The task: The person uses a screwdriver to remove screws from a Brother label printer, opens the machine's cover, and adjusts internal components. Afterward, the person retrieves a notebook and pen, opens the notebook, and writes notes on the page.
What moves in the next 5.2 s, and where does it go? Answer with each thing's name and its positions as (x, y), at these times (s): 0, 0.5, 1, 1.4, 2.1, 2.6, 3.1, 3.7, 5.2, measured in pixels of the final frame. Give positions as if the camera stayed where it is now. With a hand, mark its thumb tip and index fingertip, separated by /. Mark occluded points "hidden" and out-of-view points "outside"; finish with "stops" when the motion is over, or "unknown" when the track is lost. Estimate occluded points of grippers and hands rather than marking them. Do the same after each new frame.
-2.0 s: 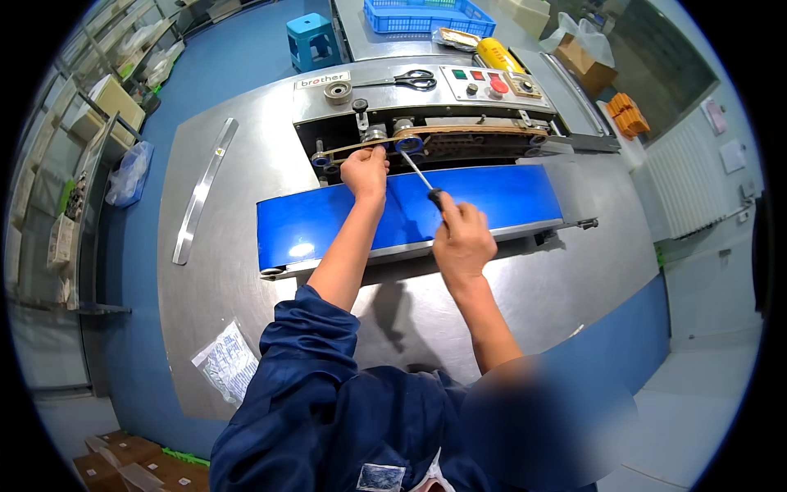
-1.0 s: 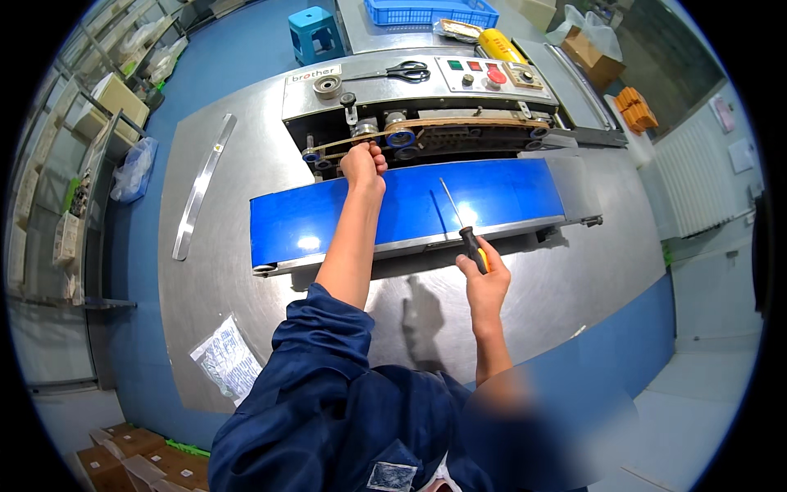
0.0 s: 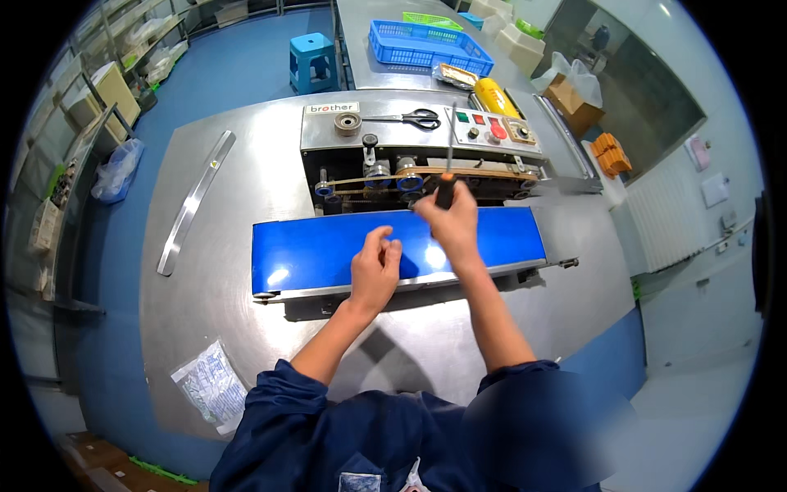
black and orange screwdriver: (448, 178) (447, 92) (313, 248) (293, 182) (322, 173) (325, 173) (326, 174) (323, 172) hidden
round metal pulley wheel: (376, 176) (376, 176) (376, 176) (376, 176) (376, 176) (382, 170) (385, 183) (429, 293) (517, 439)
left hand: (396, 244)/(392, 235) (377, 326)/(373, 320) (310, 260)/(328, 266) (291, 191)/(270, 197) (323, 177)/(304, 183) (327, 176)/(308, 185) (326, 176)/(307, 184) (321, 172)/(299, 180) (532, 430)/(523, 437)
right hand: (423, 198)/(435, 195) (437, 105)/(453, 109) (322, 262)/(316, 248) (400, 243)/(401, 244) (393, 224)/(401, 221) (375, 185)/(400, 173) (374, 191)/(399, 185) (421, 290)/(447, 269) (533, 478)/(536, 477)

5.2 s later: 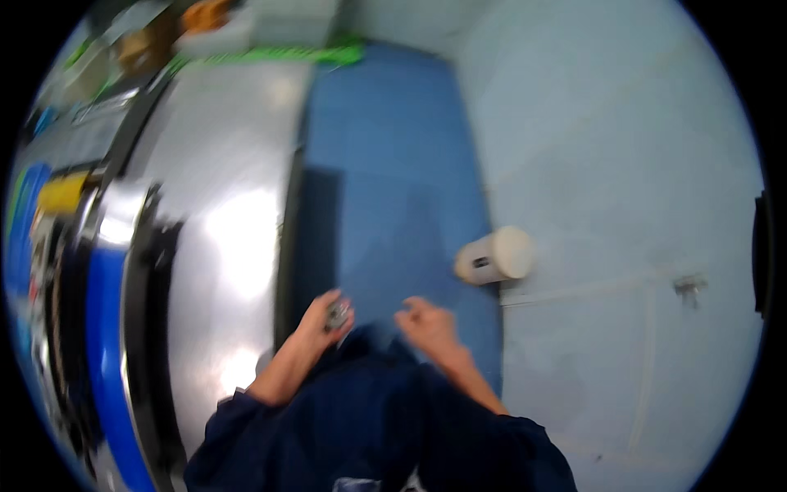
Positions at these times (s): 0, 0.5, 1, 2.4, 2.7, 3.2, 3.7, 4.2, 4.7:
round metal pulley wheel: (336, 315) (314, 209) (371, 137) (254, 91) (255, 90) stops
curled light blue sheet: hidden hidden hidden hidden hidden (248, 285) (248, 285) (248, 285) (240, 269)
left hand: (335, 289)/(342, 300) (311, 193)/(317, 203) (361, 134)/(377, 140) (255, 86)/(249, 100) (258, 86)/(249, 98) (403, 171)/(395, 187) (390, 215)/(390, 227) (366, 241)/(367, 248) (365, 236)/(366, 241)
right hand: (399, 315)/(405, 304) (402, 196)/(404, 195) (366, 141)/(367, 132) (378, 79)/(376, 80) (374, 83)/(372, 85) (358, 145)/(358, 146) (262, 248)/(266, 245) (229, 260)/(230, 254) (219, 254)/(221, 252)

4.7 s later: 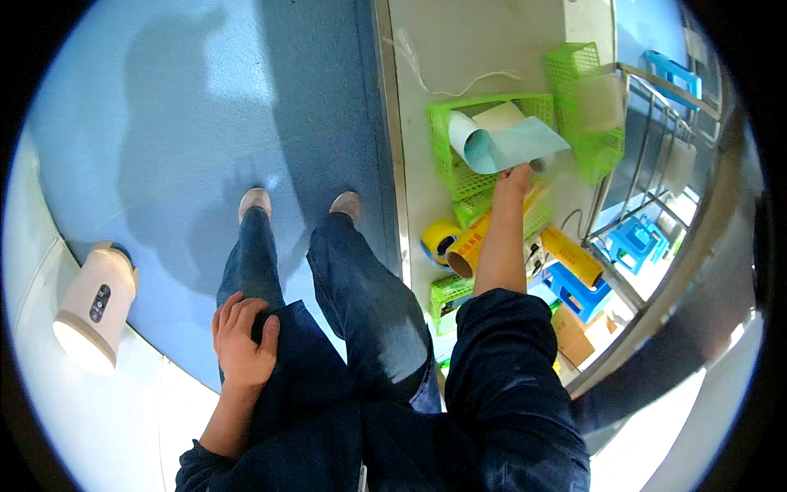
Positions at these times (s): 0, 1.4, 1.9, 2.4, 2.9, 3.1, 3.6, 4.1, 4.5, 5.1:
paper notebook: (507, 123) (590, 465) (570, 440) (573, 426) (574, 415) (592, 445) (572, 424) (561, 419) (581, 465) (582, 448)
black pen: hidden hidden (591, 409) (593, 385) (612, 365) (584, 428) (556, 429) (516, 436) (560, 459) (543, 438)
left hand: (270, 320)/(261, 306) (585, 465)/(601, 408) (580, 436)/(584, 397) (596, 382)/(587, 362) (596, 365)/(595, 346) (586, 399)/(611, 379) (586, 405)/(609, 363) (581, 371)/(591, 343) (574, 447)/(577, 426) (585, 434)/(571, 441)
right hand: (521, 157)/(518, 161) (570, 455)/(559, 448) (545, 445)/(548, 416) (565, 415)/(565, 416) (606, 375)/(597, 367) (576, 433)/(575, 426) (553, 440)/(553, 422) (519, 431)/(507, 429) (559, 457)/(547, 461) (546, 441)/(538, 432)

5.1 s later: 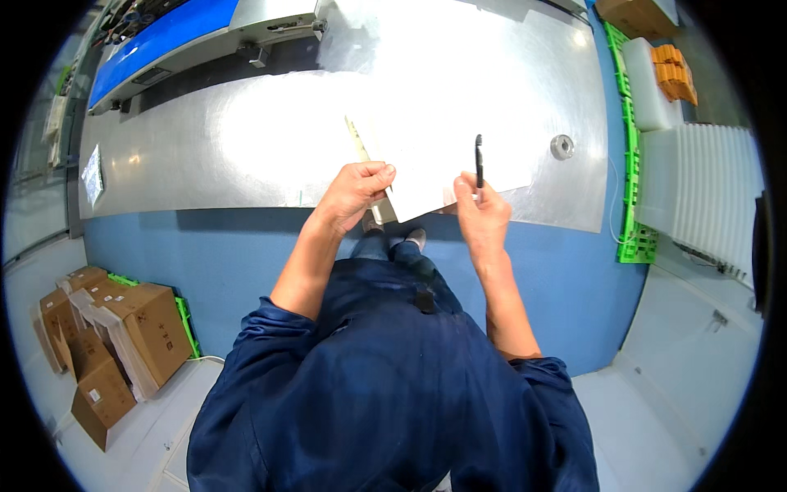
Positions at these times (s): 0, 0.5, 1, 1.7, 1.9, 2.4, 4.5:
paper notebook: (433, 157) (436, 148) (439, 148) (439, 147) (438, 148) (438, 147) (437, 139)
black pen: (480, 176) (457, 172) (448, 167) (428, 154) (455, 145) (533, 167) (429, 170)
left hand: (395, 165)/(396, 181) (382, 159)/(398, 164) (374, 157)/(394, 160) (391, 158)/(393, 174) (383, 159)/(383, 175) (365, 150)/(374, 160) (362, 151)/(377, 156)
right hand: (462, 180)/(467, 180) (430, 179)/(446, 175) (416, 178)/(439, 171) (399, 173)/(421, 170) (444, 162)/(446, 170) (514, 171)/(512, 183) (434, 170)/(429, 147)

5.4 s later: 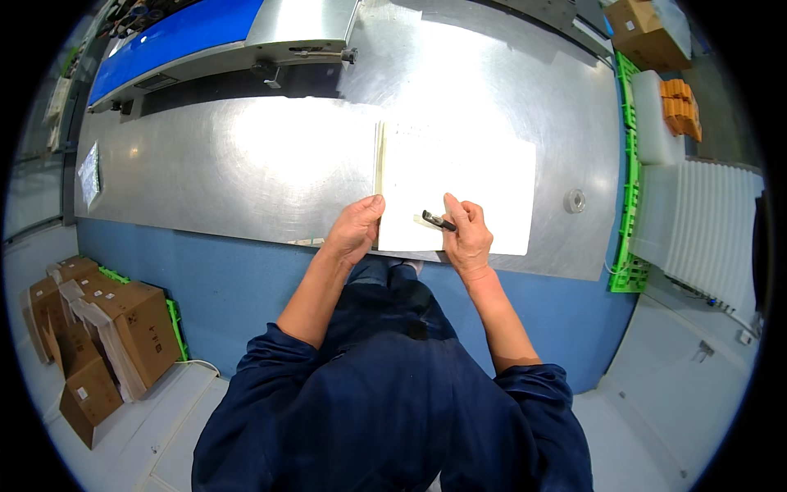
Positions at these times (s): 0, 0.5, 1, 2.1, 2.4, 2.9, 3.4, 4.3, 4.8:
black pen: (448, 225) (448, 225) (448, 224) (386, 198) (383, 200) (428, 194) (535, 210) (534, 210) (535, 220)
left hand: (381, 195)/(398, 199) (379, 194)/(398, 196) (380, 194)/(395, 197) (385, 204)/(384, 204) (387, 205)/(389, 201) (389, 196)/(392, 202) (378, 184)/(381, 193) (384, 192)/(387, 203) (388, 196)/(391, 208)
right hand: (450, 218)/(449, 194) (446, 218)/(450, 195) (447, 218)/(451, 196) (382, 205)/(409, 198) (386, 206)/(407, 193) (438, 203)/(446, 193) (520, 212)/(518, 221) (519, 211)/(517, 224) (521, 221)/(518, 234)

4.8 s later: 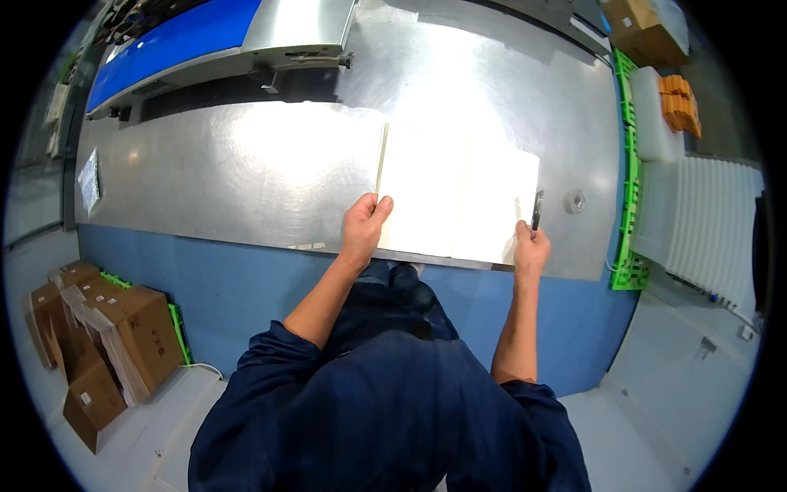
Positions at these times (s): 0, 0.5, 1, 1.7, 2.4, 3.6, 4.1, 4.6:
paper notebook: (457, 194) (461, 199) (461, 199) (463, 201) (462, 202) (460, 210) (456, 203) (455, 205)
black pen: (535, 220) (537, 225) (497, 221) (458, 158) (500, 130) (528, 197) (525, 215) (526, 219)
left hand: (388, 198)/(391, 210) (393, 202)/(396, 214) (379, 199)/(397, 204) (385, 199)/(398, 206) (380, 195)/(399, 203) (407, 206)/(393, 214) (384, 182)/(382, 196) (381, 186)/(381, 193)
right hand: (521, 221)/(519, 234) (524, 227)/(521, 235) (491, 224)/(500, 220) (452, 166)/(461, 149) (482, 128)/(476, 137) (503, 217)/(504, 219) (511, 220)/(512, 234) (513, 225)/(513, 242)

